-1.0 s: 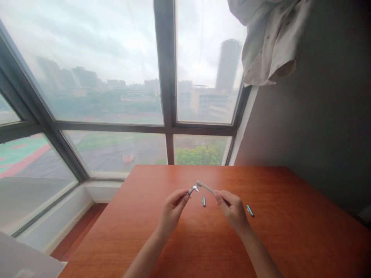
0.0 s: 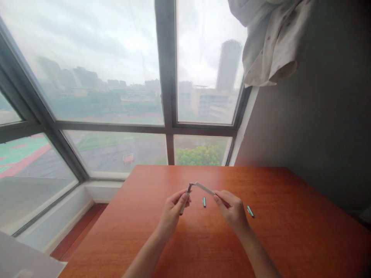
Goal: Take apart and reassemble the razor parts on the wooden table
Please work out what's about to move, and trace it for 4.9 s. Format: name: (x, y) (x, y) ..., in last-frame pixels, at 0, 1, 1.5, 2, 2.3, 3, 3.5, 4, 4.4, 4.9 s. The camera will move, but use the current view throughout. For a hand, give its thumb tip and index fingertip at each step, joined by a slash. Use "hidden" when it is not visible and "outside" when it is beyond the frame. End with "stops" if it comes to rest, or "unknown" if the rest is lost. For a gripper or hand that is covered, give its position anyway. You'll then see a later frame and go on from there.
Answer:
white toothbrush: (217, 196) (214, 197) (212, 198) (230, 201) (238, 208) (242, 208) (245, 212) stops
right hand: (215, 197)/(210, 195) (213, 196)/(208, 201) (211, 198)/(206, 204) (229, 198)/(231, 205) (236, 205)/(239, 210) (241, 203)/(243, 207) (209, 211)/(205, 201) (209, 209)/(205, 207) (211, 214)/(208, 212) (208, 212)/(209, 214)

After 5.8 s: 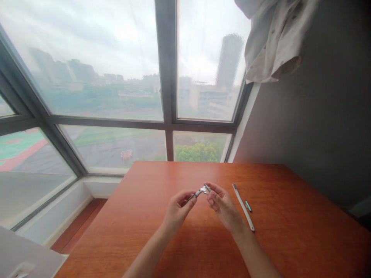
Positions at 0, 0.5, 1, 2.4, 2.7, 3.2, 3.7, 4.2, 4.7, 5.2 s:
right hand: (212, 192)/(205, 185) (210, 193)/(206, 184) (208, 194)/(205, 184) (213, 202)/(209, 186) stops

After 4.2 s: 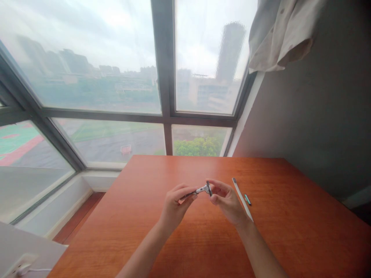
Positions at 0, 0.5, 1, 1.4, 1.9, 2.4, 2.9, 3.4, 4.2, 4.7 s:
silver and black razor handle: (194, 193) (193, 193) (192, 193) (192, 193) (193, 192) (187, 192) (194, 198) (214, 192) (232, 191) (234, 195)
razor blade cartridge: (209, 188) (209, 189) (209, 187) (208, 187) (206, 188) (194, 175) (190, 178) (208, 176) (226, 181) (225, 180)
left hand: (196, 196)/(200, 192) (196, 196)/(200, 193) (195, 195)/(199, 192) (195, 195)/(199, 191) (194, 195)/(200, 192) (190, 188)/(192, 184) (195, 191)/(197, 186) (197, 193)/(197, 190) (197, 197)/(199, 194) (197, 200)/(201, 197)
right hand: (211, 197)/(206, 182) (211, 197)/(206, 182) (210, 197)/(204, 181) (209, 195)/(205, 181) (206, 196)/(203, 181) (204, 190)/(202, 187) (196, 194)/(193, 191) (214, 188)/(212, 190) (233, 190)/(233, 194) (221, 185)/(218, 189)

